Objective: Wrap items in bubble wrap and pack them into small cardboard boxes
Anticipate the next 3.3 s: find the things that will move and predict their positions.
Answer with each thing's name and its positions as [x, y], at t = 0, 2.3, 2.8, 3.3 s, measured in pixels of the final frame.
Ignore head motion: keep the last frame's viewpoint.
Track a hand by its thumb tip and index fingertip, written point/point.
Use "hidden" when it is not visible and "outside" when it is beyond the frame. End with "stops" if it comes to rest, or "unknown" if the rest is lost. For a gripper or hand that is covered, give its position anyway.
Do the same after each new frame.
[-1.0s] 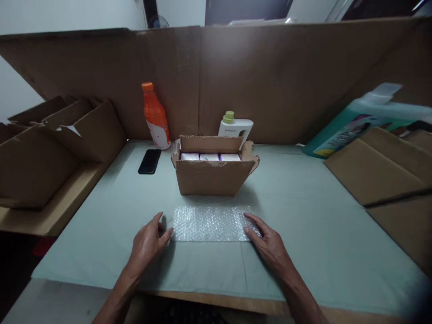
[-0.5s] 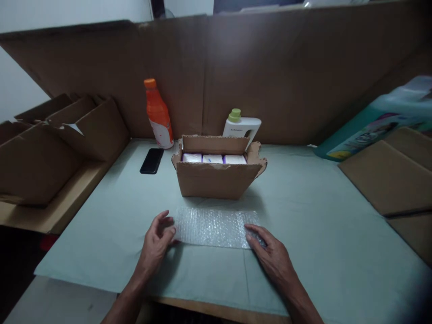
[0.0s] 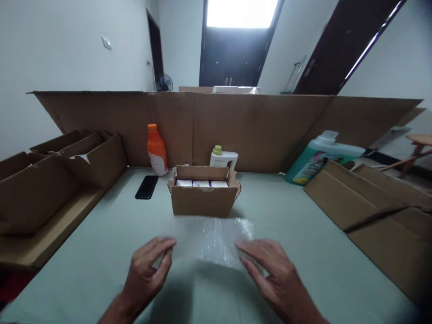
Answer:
cardboard box of white cartons: [203, 194] [157, 220] [111, 205] [39, 195]
rectangular bubble wrap sheet: [208, 239] [156, 210] [114, 196] [38, 188]
left hand: [169, 246]/[178, 241] [135, 251]/[110, 222] [100, 244]/[64, 220] [51, 222]/outside
right hand: [245, 252]/[234, 243] [190, 224]/[193, 201] [138, 207]/[143, 196] [115, 221]/[112, 214]

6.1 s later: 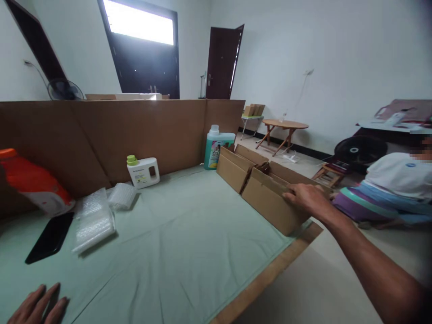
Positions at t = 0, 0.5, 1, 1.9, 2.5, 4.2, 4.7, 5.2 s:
cardboard box of red and pink packets: [278, 198] [201, 246] [184, 241] [156, 202] [143, 202] [143, 202] [143, 202] [117, 206]
long bubble wrap strip: [93, 228] [93, 228] [93, 228] [95, 248] [65, 274] outside outside outside
right hand: [276, 188]/[288, 197] [249, 283]/[237, 265] [212, 262]/[212, 257] [172, 226]/[176, 216] [101, 277]/[92, 267] [58, 273]/[62, 259] [162, 228]/[164, 225] [145, 218]/[154, 208]

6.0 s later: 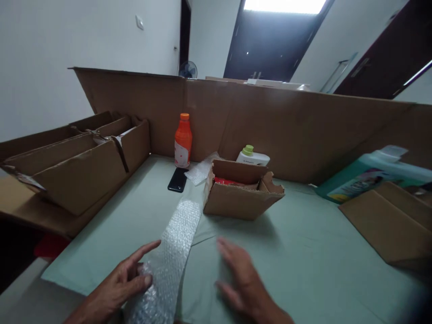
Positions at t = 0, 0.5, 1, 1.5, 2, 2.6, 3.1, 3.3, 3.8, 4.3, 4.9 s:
cardboard box of red and pink packets: [240, 193] [240, 193] [243, 193] [233, 186] [234, 187] [230, 187] stops
long bubble wrap strip: [170, 257] [195, 265] [195, 249] [195, 249] [195, 249] [195, 249] [195, 249] [195, 249] [204, 304] [197, 275] [196, 268]
short bubble wrap piece: [200, 170] [200, 170] [200, 170] [200, 170] [199, 169] [185, 214] [197, 260] [199, 259] [200, 269] [196, 256] [196, 252]
left hand: [150, 270]/[155, 244] [170, 266]/[173, 262] [216, 206]/[212, 182] [194, 196]/[197, 176] [200, 177]/[199, 173] [184, 246]/[190, 249] [200, 308]/[206, 311] [201, 299]/[206, 303] outside/[218, 316] [188, 310]/[190, 271] [186, 304]/[194, 281]
right hand: [222, 280]/[219, 245] [213, 302]/[197, 293] [259, 211]/[261, 204] [245, 213]/[249, 205] [244, 216]/[246, 208] [243, 215]/[244, 205] [234, 274]/[227, 268] [245, 302]/[231, 286] outside [228, 310]/[232, 279] [214, 304]/[204, 294]

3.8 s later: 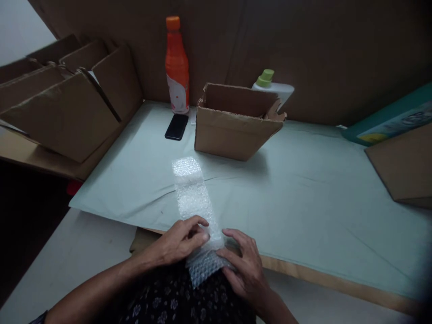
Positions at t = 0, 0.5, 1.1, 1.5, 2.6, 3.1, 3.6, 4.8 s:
cardboard box of red and pink packets: [235, 124] [235, 124] [235, 124] [235, 124] [235, 124] [243, 126] [232, 165] [229, 173]
long bubble wrap strip: [201, 225] [197, 207] [196, 202] [195, 199] [223, 214] [226, 193] [230, 168] [224, 177]
short bubble wrap piece: [194, 200] [190, 191] [190, 187] [190, 183] hidden hidden hidden hidden
left hand: [209, 237]/[211, 232] [186, 228]/[189, 204] [184, 224]/[191, 210] [190, 221]/[193, 207] [210, 203]/[203, 179] [216, 132]/[222, 136] [201, 180]/[215, 178] [190, 193]/[176, 166]
right hand: [228, 255]/[218, 253] [220, 229]/[225, 208] [208, 224]/[200, 218] [206, 226]/[198, 218] [228, 211]/[223, 208] unknown

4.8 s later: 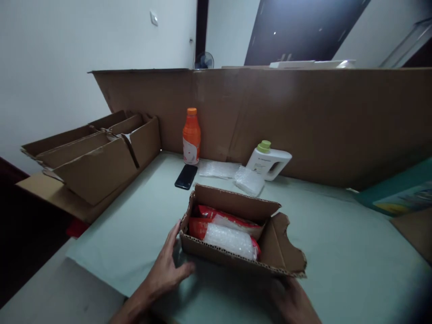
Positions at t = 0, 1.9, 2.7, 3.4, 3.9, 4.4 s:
cardboard box of red and pink packets: [233, 236] [135, 179] [155, 153] [161, 146] [158, 147] [155, 147]
long bubble wrap strip: [228, 240] [139, 170] [156, 147] [157, 142] stops
left hand: [190, 258]/[179, 221] [139, 210]/[121, 199] [163, 170]/[149, 166] [153, 158]/[148, 139] [94, 158]/[89, 152] [99, 158]/[95, 157]
right hand: [260, 275]/[260, 265] [165, 184]/[164, 175] [180, 193]/[178, 187] [178, 191]/[176, 182] unknown

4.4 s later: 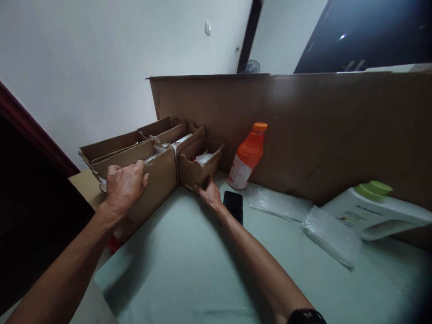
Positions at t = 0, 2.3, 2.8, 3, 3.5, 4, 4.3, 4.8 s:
cardboard box of white cartons: [145, 183] [163, 196] stops
cardboard box with red snack bag: hidden outside [358, 308] [320, 270] [311, 265] [347, 281] [370, 287] [370, 287]
folded bubble wrap sheet: [331, 237] [331, 237] [374, 283] [403, 315] outside outside outside outside
left hand: [145, 174]/[141, 171] outside [286, 307]/[276, 280] [272, 283]/[259, 256] [270, 281]/[256, 256] [289, 280]/[275, 250] [294, 303]/[276, 256] outside

